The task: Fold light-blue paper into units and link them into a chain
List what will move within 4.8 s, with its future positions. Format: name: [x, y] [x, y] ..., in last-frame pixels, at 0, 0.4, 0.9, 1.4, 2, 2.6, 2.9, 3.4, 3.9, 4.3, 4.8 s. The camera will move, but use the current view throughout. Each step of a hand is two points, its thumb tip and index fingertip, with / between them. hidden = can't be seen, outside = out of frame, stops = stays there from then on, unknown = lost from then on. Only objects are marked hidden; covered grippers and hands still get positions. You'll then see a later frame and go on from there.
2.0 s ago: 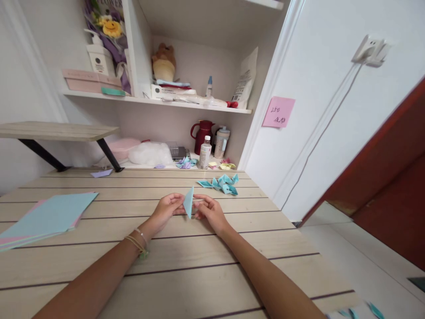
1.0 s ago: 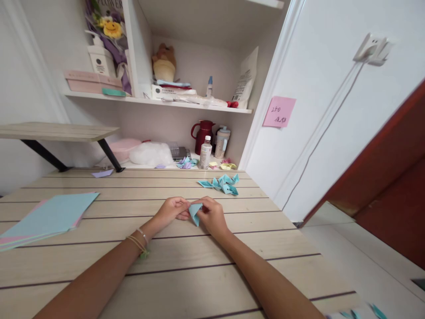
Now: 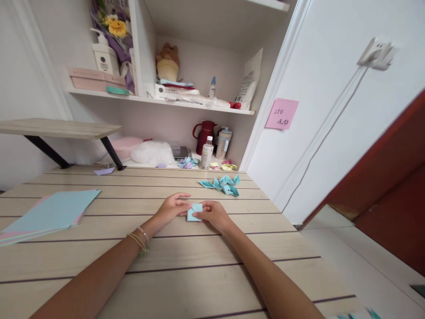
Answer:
light-blue folded paper piece: [195, 213] [193, 211] [193, 203] [192, 198] [191, 202] [193, 196] [196, 201] [194, 200] [188, 198] [190, 200] [192, 205]
left hand: [192, 207]/[191, 198] [193, 205]/[191, 209] [193, 204]/[191, 200] [192, 202]/[192, 202] [195, 215]/[195, 206] [187, 200]/[189, 202] [190, 208]/[190, 202] [191, 209]/[187, 196] [189, 203]/[185, 191] [188, 202]/[188, 196] [188, 204]/[189, 197]
right hand: [194, 216]/[197, 211] [194, 218]/[197, 205] [196, 208]/[201, 203] [195, 208]/[199, 191] [199, 204]/[198, 200] [199, 203]/[197, 200] [199, 206]/[195, 194] [198, 205]/[201, 193] [198, 206]/[199, 190] [193, 209]/[193, 197] [199, 205]/[195, 202]

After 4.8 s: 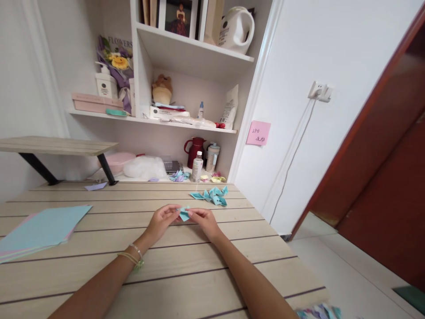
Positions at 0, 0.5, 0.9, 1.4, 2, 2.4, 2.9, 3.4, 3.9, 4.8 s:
light-blue folded paper piece: [184, 214] [187, 217] [186, 216] [185, 213] [187, 215] [185, 216] [186, 219] [187, 219] [188, 224] [186, 209]
left hand: [180, 213]/[181, 208] [183, 217]/[182, 212] [183, 216]/[181, 213] [181, 212]/[181, 211] [183, 215]/[182, 213] [183, 216]/[182, 210] [184, 216]/[183, 213] [185, 217]/[183, 214] [187, 220]/[185, 220] [183, 215]/[181, 213]
right hand: [190, 214]/[186, 212] [191, 211]/[189, 213] [192, 212]/[187, 206] [192, 211]/[190, 207] [193, 211]/[192, 208] [192, 215]/[190, 209] [193, 212]/[191, 212] [192, 212]/[191, 213] [192, 215]/[195, 204] [187, 216]/[188, 215]

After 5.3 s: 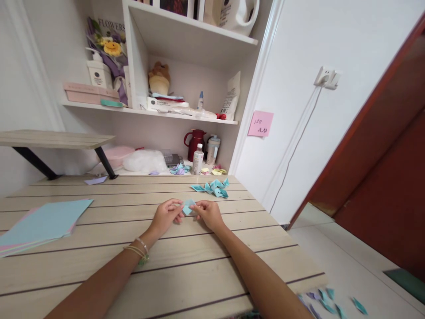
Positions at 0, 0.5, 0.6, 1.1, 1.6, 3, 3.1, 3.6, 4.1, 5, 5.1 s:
left hand: [185, 207]/[183, 205] [184, 206]/[183, 206] [184, 206]/[182, 202] [186, 212]/[185, 212] [185, 207]/[182, 211] [185, 207]/[185, 208] [185, 207]/[187, 210] [189, 220]/[185, 212] [187, 216]/[184, 211] [185, 213]/[189, 211] [185, 214]/[190, 210]
right hand: [191, 207]/[192, 210] [194, 204]/[192, 204] [194, 204]/[192, 200] [190, 209]/[187, 208] [187, 210]/[186, 209] [191, 211]/[183, 207] [191, 212]/[182, 208] [186, 213]/[182, 205] [186, 211]/[186, 209] stops

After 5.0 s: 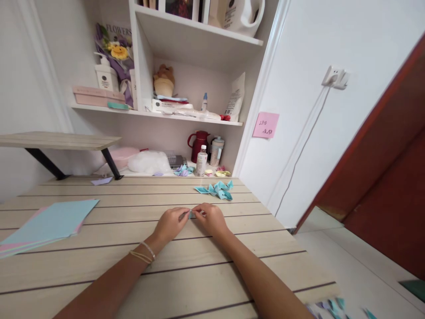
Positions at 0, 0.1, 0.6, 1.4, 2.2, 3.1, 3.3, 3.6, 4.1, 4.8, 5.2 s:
left hand: [189, 215]/[193, 213] [189, 216]/[193, 212] [188, 215]/[192, 212] [187, 213]/[188, 206] [187, 214]/[188, 204] [189, 211]/[192, 204] [191, 213]/[194, 206] [192, 214]/[194, 206] [190, 214]/[192, 202] [192, 217]/[195, 200] [191, 216]/[196, 202]

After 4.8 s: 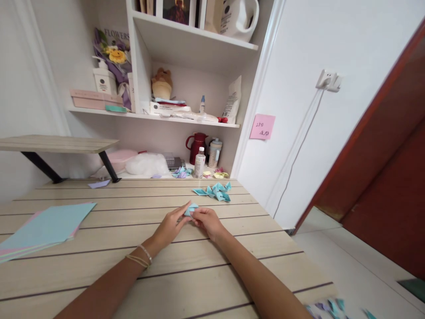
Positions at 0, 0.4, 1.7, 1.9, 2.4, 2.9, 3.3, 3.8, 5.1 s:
light-blue folded paper piece: [191, 210] [192, 211] [186, 209] [186, 216] [187, 219] [189, 215] [186, 217] [190, 213] [187, 210]
left hand: [190, 219]/[193, 203] [189, 219]/[194, 204] [185, 211]/[185, 207] [185, 210]/[187, 211] [187, 211]/[190, 211] [187, 214]/[191, 210] [186, 215]/[191, 210] [191, 221]/[191, 214] [189, 215]/[187, 206]
right hand: [191, 214]/[194, 219] [191, 215]/[194, 214] [196, 210]/[196, 207] [196, 215]/[192, 214] [190, 225]/[192, 219] [190, 217]/[191, 215] [191, 217]/[190, 219] [194, 213]/[193, 212] [197, 215]/[194, 215]

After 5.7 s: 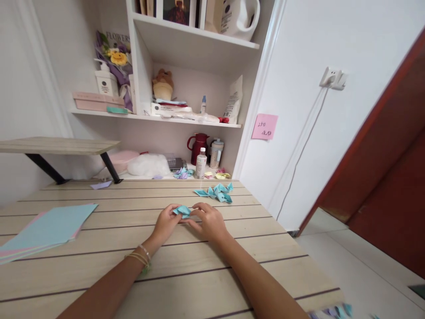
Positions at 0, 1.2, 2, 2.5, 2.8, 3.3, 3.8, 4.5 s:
light-blue folded paper piece: [182, 212] [190, 219] [188, 212] [189, 215] [189, 217] [189, 209] [189, 214] [189, 228]
left hand: [185, 215]/[184, 208] [192, 228]/[194, 214] [187, 213]/[184, 212] [190, 219]/[189, 214] [190, 220]/[189, 219] [184, 211]/[184, 207] [186, 215]/[188, 210] [179, 223]/[189, 218]
right hand: [190, 220]/[190, 215] [194, 218]/[191, 220] [188, 220]/[191, 208] [191, 224]/[193, 216] [191, 224]/[193, 219] [196, 214]/[195, 206] [196, 213]/[194, 207] [193, 224]/[194, 225]

